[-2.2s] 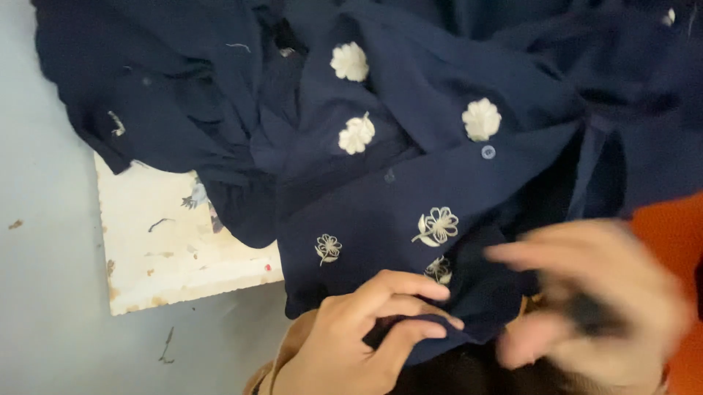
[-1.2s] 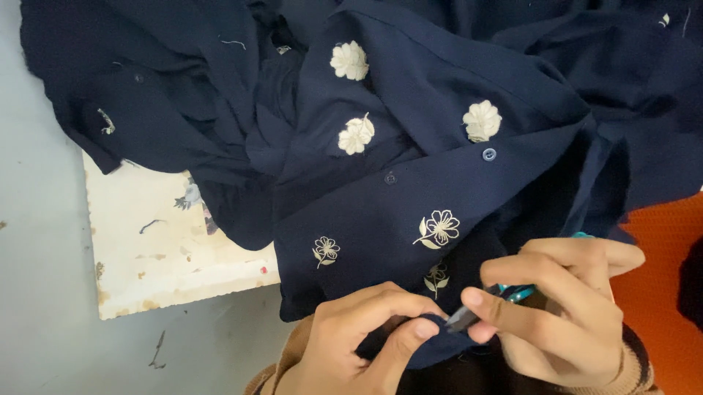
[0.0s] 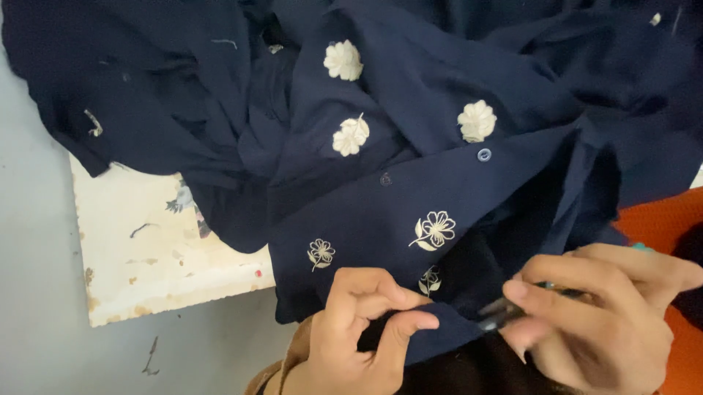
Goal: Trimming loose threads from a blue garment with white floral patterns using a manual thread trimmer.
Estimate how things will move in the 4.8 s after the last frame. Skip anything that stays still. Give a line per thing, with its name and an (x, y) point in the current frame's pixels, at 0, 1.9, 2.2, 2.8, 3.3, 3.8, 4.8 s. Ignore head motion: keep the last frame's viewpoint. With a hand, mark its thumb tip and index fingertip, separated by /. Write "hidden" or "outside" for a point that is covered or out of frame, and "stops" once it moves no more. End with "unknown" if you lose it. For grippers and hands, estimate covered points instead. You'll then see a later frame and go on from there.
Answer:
navy garment with white flowers: (423, 187) (419, 41) (378, 208) (361, 213) (356, 196) (350, 195) (356, 213)
teal-handled thread trimmer: (544, 296) hidden hidden (604, 263) (480, 334) (460, 313) (502, 342)
left hand: (423, 307)/(396, 291) outside unknown

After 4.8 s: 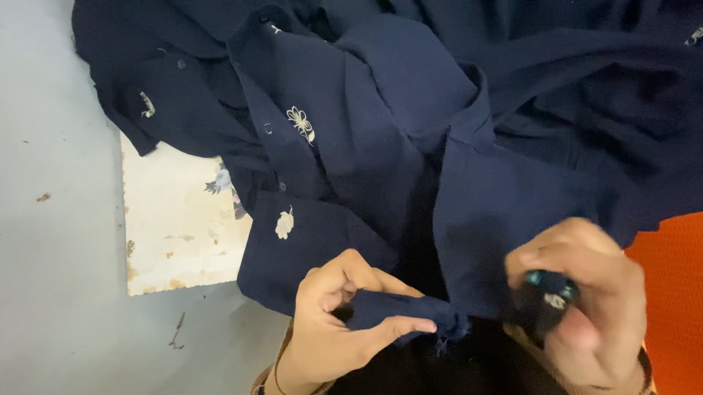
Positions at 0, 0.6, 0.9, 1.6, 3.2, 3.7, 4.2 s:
navy garment with white flowers: (406, 181) (403, 179) (401, 179) (399, 179) (392, 185) (432, 176) (428, 161)
teal-handled thread trimmer: (546, 298) (510, 349) (580, 356) (556, 314) hidden (583, 110) hidden
left hand: (429, 327)/(374, 310) (449, 329)/(422, 302) (437, 327)/(397, 305) (444, 322)/(409, 298) (451, 315)/(411, 294) (349, 99)/(310, 68) (410, 276)/(363, 221)
right hand: (578, 332)/(520, 265) (446, 344)/(477, 316) (565, 377)/(523, 343) (533, 347)/(513, 313) (684, 337)/(674, 334) (516, 132)/(553, 65) (654, 193)/(650, 180)

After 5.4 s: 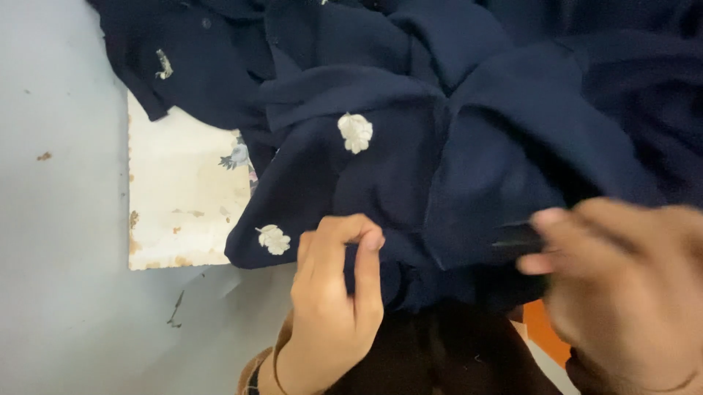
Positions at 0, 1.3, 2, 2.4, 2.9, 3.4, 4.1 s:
navy garment with white flowers: (439, 154) (469, 167) (480, 160) (503, 175) (501, 179) (487, 169) (480, 166)
teal-handled thread trimmer: (549, 234) (596, 129) (597, 266) (669, 338) (621, 370) (640, 335) (588, 304)
left hand: (367, 239)/(376, 243) (406, 185)/(438, 161) (524, 281)/(508, 227) (558, 313)/(567, 304) (503, 301)/(522, 286) (559, 337)/(556, 330) (538, 314)/(536, 310)
right hand: (537, 242)/(553, 221) (555, 157)/(591, 104) (528, 246)/(571, 262) (558, 316)/(571, 279) (560, 296)/(560, 279) (575, 326)/(552, 324) (589, 312)/(564, 283)

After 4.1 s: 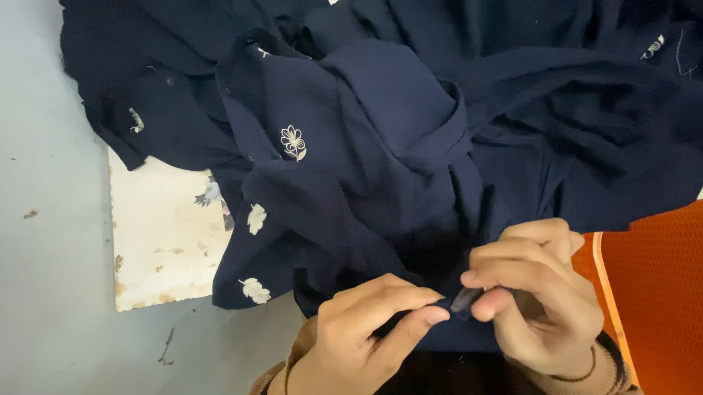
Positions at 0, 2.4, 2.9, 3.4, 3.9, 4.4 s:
navy garment with white flowers: (384, 187) (444, 138) (396, 169) (386, 161) (432, 171) (416, 163)
teal-handled thread trimmer: (483, 294) (608, 148) (603, 197) (596, 263) (587, 359) (654, 302)
left hand: (441, 307)/(442, 303) (154, 239)/(178, 242) (98, 242)/(139, 245) (73, 232)/(111, 227) (488, 301)/(506, 285) (510, 303)/(538, 265)
right hand: (479, 300)/(469, 278) (611, 162)/(598, 116) unknown

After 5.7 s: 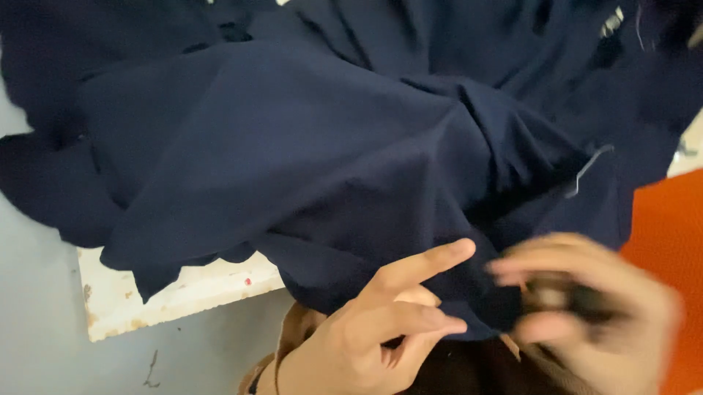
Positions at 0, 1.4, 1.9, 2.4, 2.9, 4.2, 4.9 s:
navy garment with white flowers: (346, 181) (332, 195) (331, 206) (325, 195) (322, 191) (316, 190) (325, 188)
teal-handled thread trimmer: (571, 298) (560, 265) (636, 269) (583, 357) (555, 343) (579, 350) (508, 320)
left hand: (446, 321)/(437, 329) (214, 246)/(162, 205) (400, 309)/(409, 292) (415, 313)/(413, 302) (433, 332)/(434, 312) (430, 320)/(439, 304) (438, 323)/(441, 310)
right hand: (543, 310)/(518, 277) (506, 264)/(500, 233) (589, 317)/(540, 231) (500, 319)/(511, 285) (485, 331)/(480, 310) (564, 348)/(542, 306) (471, 363)/(444, 265)

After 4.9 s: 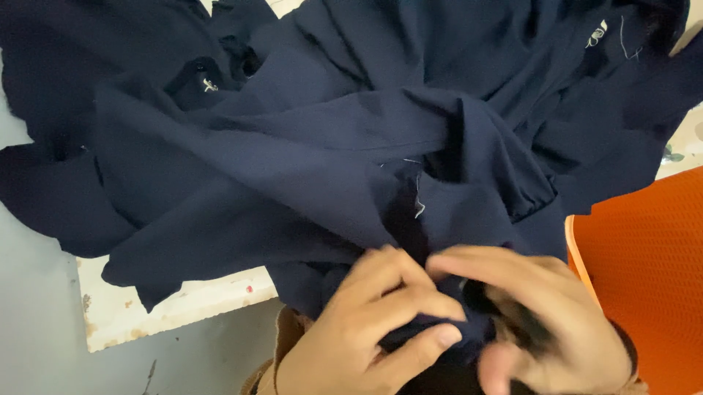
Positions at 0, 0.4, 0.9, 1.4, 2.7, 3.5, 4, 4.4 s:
navy garment with white flowers: (341, 197) (333, 194) (338, 195) (327, 197) stops
teal-handled thread trimmer: (516, 324) (545, 343) (496, 326) hidden (557, 341) (536, 328) (556, 339) (563, 344)
left hand: (450, 327)/(452, 315) (440, 323)/(398, 325) (429, 346)/(423, 329) (386, 309)/(378, 332) (396, 297)/(414, 298) (392, 312)/(426, 306) (398, 314)/(429, 307) (399, 313)/(428, 307)
right hand: (483, 364)/(454, 272) (480, 295)/(465, 292) (465, 326)/(420, 284) (467, 314)/(494, 277) (517, 303)/(507, 294) (537, 354)/(522, 305) (500, 336)/(492, 332) (500, 328)/(490, 330)

